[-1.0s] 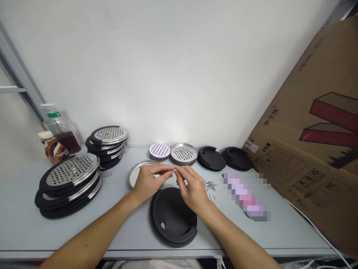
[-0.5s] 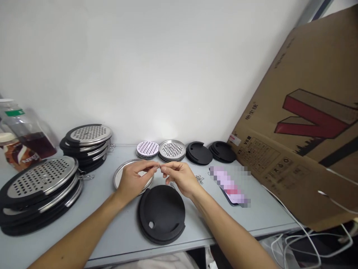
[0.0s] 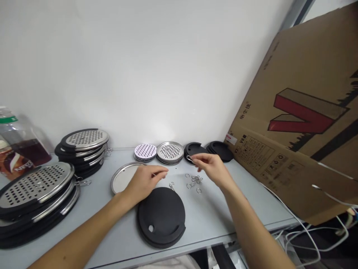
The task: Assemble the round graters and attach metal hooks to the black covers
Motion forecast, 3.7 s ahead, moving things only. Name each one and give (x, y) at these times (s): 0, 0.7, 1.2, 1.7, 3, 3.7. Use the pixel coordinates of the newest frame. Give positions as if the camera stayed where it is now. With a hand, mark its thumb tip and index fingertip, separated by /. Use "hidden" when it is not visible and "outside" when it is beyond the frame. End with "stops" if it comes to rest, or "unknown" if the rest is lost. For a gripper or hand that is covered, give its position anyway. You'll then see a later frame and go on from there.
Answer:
round black grater cover: (162, 216) (164, 213) (158, 169) (143, 200) (142, 204) (149, 203)
small metal hook: (190, 158) hidden hidden (160, 170) (160, 172) (159, 167)
left hand: (166, 172)/(169, 171) (166, 241)/(174, 216) (155, 173)/(155, 164) (145, 180)/(153, 166) (149, 174)/(157, 167) (154, 173)/(156, 168)
right hand: (191, 162)/(189, 161) (206, 176)/(201, 177) (180, 152)/(166, 163) (164, 170)/(160, 168) (166, 174)/(157, 168) (164, 168)/(159, 164)

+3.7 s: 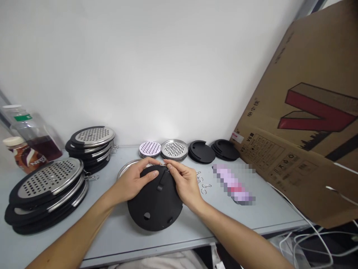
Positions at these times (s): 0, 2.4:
right hand: (169, 165)/(164, 161) (188, 147)/(187, 142)

